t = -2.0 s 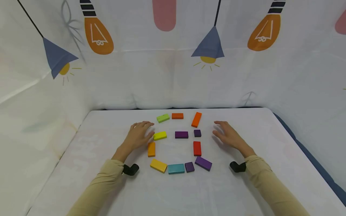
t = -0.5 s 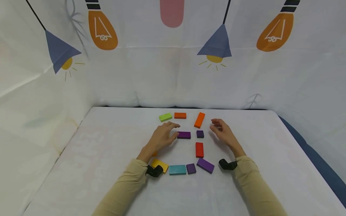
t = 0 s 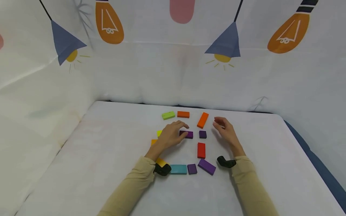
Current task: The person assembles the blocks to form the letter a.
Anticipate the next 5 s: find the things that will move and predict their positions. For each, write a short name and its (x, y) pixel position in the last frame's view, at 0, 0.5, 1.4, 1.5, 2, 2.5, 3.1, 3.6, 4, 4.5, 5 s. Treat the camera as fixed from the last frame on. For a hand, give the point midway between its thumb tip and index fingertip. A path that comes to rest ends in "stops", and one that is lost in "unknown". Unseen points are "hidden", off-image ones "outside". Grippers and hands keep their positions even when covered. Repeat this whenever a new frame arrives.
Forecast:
left hand: (189, 132) (192, 133) (204, 139) (204, 139) (203, 139) (202, 141) (201, 140) stops
right hand: (216, 121) (213, 120) (208, 123) (208, 123) (206, 123) (206, 124) stops

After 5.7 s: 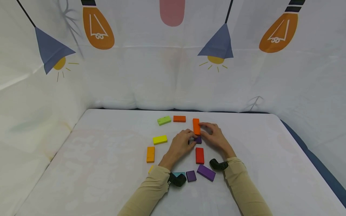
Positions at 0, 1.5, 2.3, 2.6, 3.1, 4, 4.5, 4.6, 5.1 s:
left hand: (197, 141) (197, 141) (197, 141) (197, 141) (198, 140) (196, 140) (194, 140) (193, 140) (186, 140)

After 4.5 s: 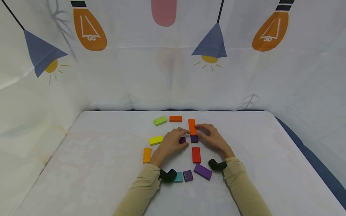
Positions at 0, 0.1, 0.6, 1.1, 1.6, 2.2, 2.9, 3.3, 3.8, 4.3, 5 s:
left hand: (190, 140) (189, 140) (182, 140) (182, 141) (182, 142) (182, 142) (181, 142) (182, 141) (182, 141) stops
right hand: (197, 131) (197, 130) (203, 130) (202, 142) (200, 152) (199, 157) (200, 158) (200, 158) (200, 157) stops

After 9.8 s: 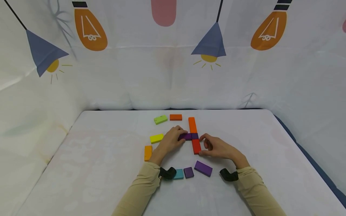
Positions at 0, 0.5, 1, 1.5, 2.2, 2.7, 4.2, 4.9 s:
left hand: (187, 137) (187, 138) (187, 136) (182, 132) (168, 122) (164, 116) (161, 119) (161, 119)
right hand: (201, 150) (201, 150) (200, 150) (203, 144) (200, 130) (191, 121) (175, 119) (176, 119)

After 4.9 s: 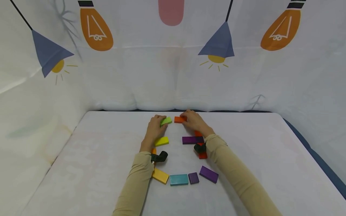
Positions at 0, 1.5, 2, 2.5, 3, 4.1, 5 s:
red-orange rectangular block: (181, 120) (184, 121) (186, 121) stops
right hand: (182, 121) (185, 122) (187, 123) (187, 123) (188, 123) (197, 119) (202, 126)

